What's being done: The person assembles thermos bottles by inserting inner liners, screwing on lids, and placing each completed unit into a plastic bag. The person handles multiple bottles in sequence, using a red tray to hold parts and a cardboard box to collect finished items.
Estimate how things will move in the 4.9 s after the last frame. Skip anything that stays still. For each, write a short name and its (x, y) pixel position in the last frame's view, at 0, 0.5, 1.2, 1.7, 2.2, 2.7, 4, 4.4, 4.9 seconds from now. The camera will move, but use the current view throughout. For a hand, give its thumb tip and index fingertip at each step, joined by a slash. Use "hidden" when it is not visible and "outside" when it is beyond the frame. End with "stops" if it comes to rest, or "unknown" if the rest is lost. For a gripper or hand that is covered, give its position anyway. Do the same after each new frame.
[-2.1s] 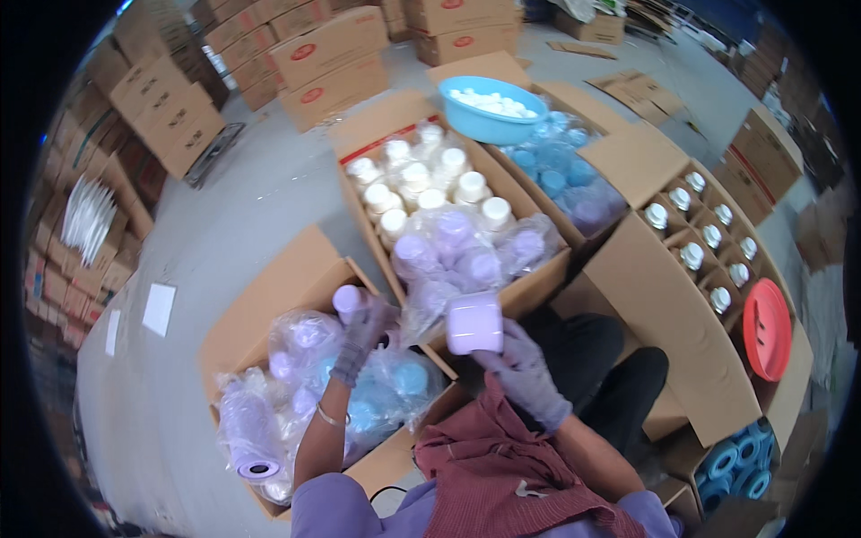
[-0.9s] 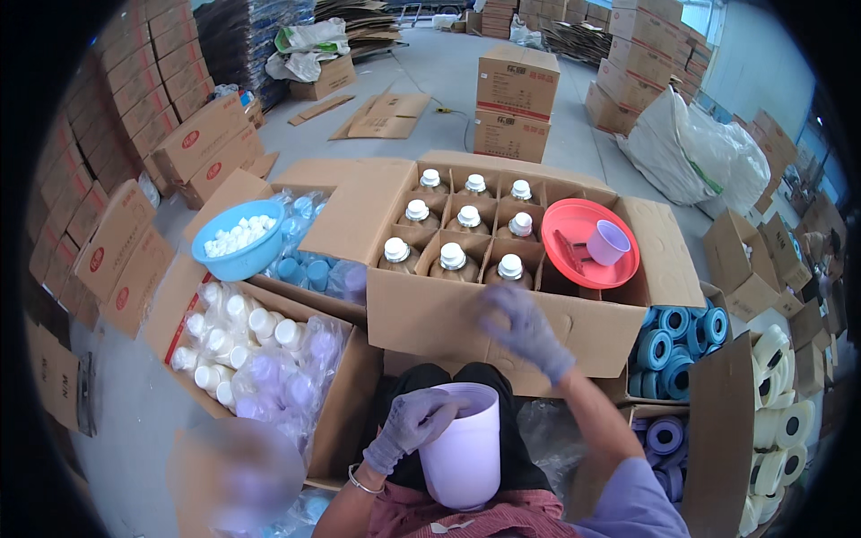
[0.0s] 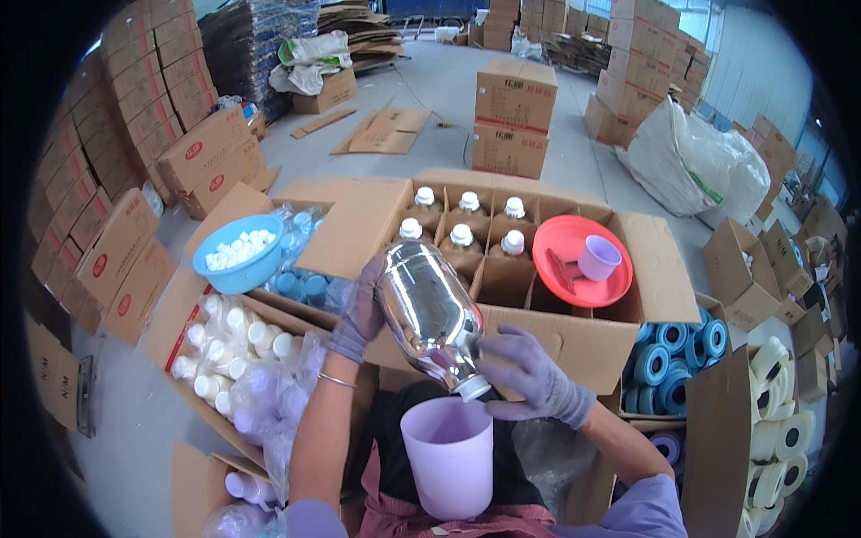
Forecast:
purple thermos shell: (449, 457) (396, 484) (396, 442) (392, 415) (447, 464) (490, 465) (448, 467) (451, 476) (463, 478)
silver glass liner: (430, 312) (427, 362) (423, 416) (494, 461) (454, 425) (504, 439) hidden hidden hidden
purple base ring with black centre: hidden hidden hidden hidden hidden (643, 444) (449, 410) (454, 429) (495, 453)
left hand: (387, 261)/(416, 254) (372, 475)/(361, 449) (407, 454)/(399, 437) (367, 396)/(362, 374) (435, 432)/(444, 414) (495, 396)/(500, 367) (428, 450)/(449, 404) (460, 480)/(456, 428) (446, 422)/(444, 393)
right hand: (490, 394)/(481, 362) (463, 526)/(457, 486) (408, 464)/(393, 383) (451, 476)/(485, 420) (624, 462)/(630, 459) (650, 454)/(657, 444) (489, 380)/(473, 378) (464, 404)/(440, 407) (502, 489)/(501, 452)

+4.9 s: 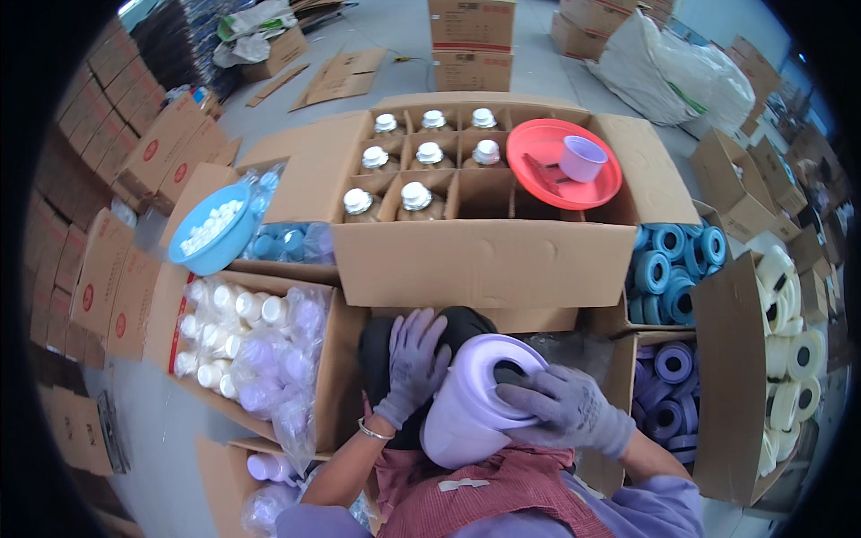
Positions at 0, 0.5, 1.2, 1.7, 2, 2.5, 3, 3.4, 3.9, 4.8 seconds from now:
purple cup lid: (583, 159) (583, 159) (583, 159) (583, 159) (583, 159) (520, 242) (474, 276) (464, 290) hidden hidden
purple thermos shell: (471, 414) (493, 421) (501, 384) (482, 372) (451, 312) (395, 181) (381, 205) (375, 197) (407, 381) (402, 402)
purple base ring with black centre: (502, 381) (545, 378) (565, 380) (544, 344) (499, 272) (337, 123) (317, 153) (313, 137) (457, 357) (451, 388)
red pronged tool: (542, 174) (542, 174) (542, 174) (542, 174) (542, 174) (542, 174) (542, 174) (542, 174) (547, 178) (477, 386)
left hand: (446, 355)/(438, 322) (450, 421)/(461, 411) (470, 403)/(486, 385) (423, 351)/(433, 339) (379, 321)/(381, 300) (369, 247)/(393, 218) (400, 271)/(397, 242) (399, 280)/(368, 250) (348, 360)/(358, 356) (382, 361)/(395, 364)
right hand: (515, 421)/(507, 379) (571, 395)/(563, 365) (555, 322)/(521, 338) (548, 294)/(521, 280) (523, 214)/(529, 188) (534, 268)/(537, 229) (487, 280)/(514, 230) (478, 301)/(456, 299) (549, 178)/(551, 172) (478, 395)/(467, 391)

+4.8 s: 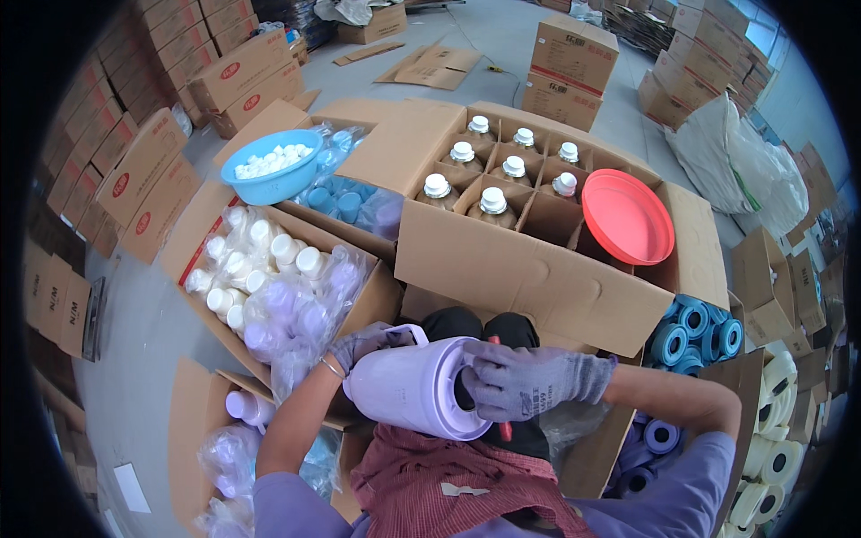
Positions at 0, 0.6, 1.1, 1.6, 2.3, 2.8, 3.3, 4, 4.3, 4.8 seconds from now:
purple cup lid: hidden (393, 249) (474, 309) (474, 309) (474, 309) (474, 309) (474, 309) (349, 354) (248, 408) hidden
purple thermos shell: (410, 387) (441, 341) (463, 380) (463, 380) (463, 380) (463, 380) (463, 380) (410, 421) (313, 369) (357, 136)
purple base ring with black centre: (460, 389) (479, 409) hidden hidden hidden hidden hidden hidden hidden hidden
red pronged tool: (500, 390) (646, 275) (623, 239) stops
clear plastic bag: hidden hidden hidden (362, 160) (316, 12) (333, 99) (444, 250) (372, 402) (301, 378) (348, 136)
cardboard box flap: (400, 145) (400, 145) (389, 140) (409, 155) (399, 142) (402, 142) (402, 142) (402, 142) (402, 142) (419, 170)
left hand: (404, 343)/(414, 350) (442, 306)/(445, 288) (394, 201)/(390, 184) (391, 170)/(390, 173) (242, 32)/outside (407, 184)/(364, 142) (408, 388)/(417, 384) (368, 432)/(369, 408) (326, 412)/(337, 394) (362, 165)/(362, 157)
right hand: (496, 400)/(488, 392) (624, 277)/(626, 271) (450, 211)/(446, 182) (398, 233)/(407, 220) (393, 201)/(399, 170) (404, 161)/(407, 162) (515, 324)/(523, 312) (497, 461)/(495, 454) (397, 343)/(375, 304) (402, 227)/(409, 218)

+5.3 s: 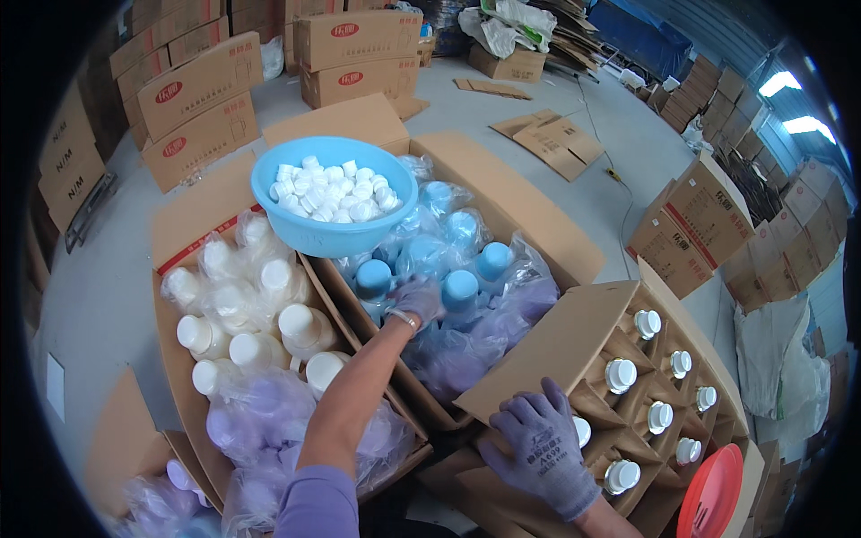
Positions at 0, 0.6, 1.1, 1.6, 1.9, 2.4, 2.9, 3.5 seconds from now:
blue cup lid: hidden (568, 473) (705, 513) (724, 519) stops
blue thermos shell: hidden hidden hidden (352, 209) (538, 529) outside outside outside
silver glass liner: (685, 453) (685, 453) (685, 453) (685, 453) (685, 453) (671, 442) (678, 427) outside
cardboard box flap: (549, 350) (581, 338) stops
left hand: (444, 311)/(436, 285) (541, 469)/(550, 357) (409, 317)/(403, 305) (292, 253)/(280, 237) outside outside outside (611, 512)/(634, 484)
right hand: (488, 442)/(499, 426) (512, 480)/(555, 412) (696, 509)/(722, 495) outside/(650, 507) (671, 522)/(634, 502) (657, 443)/(678, 426) (687, 426)/(698, 408) outside

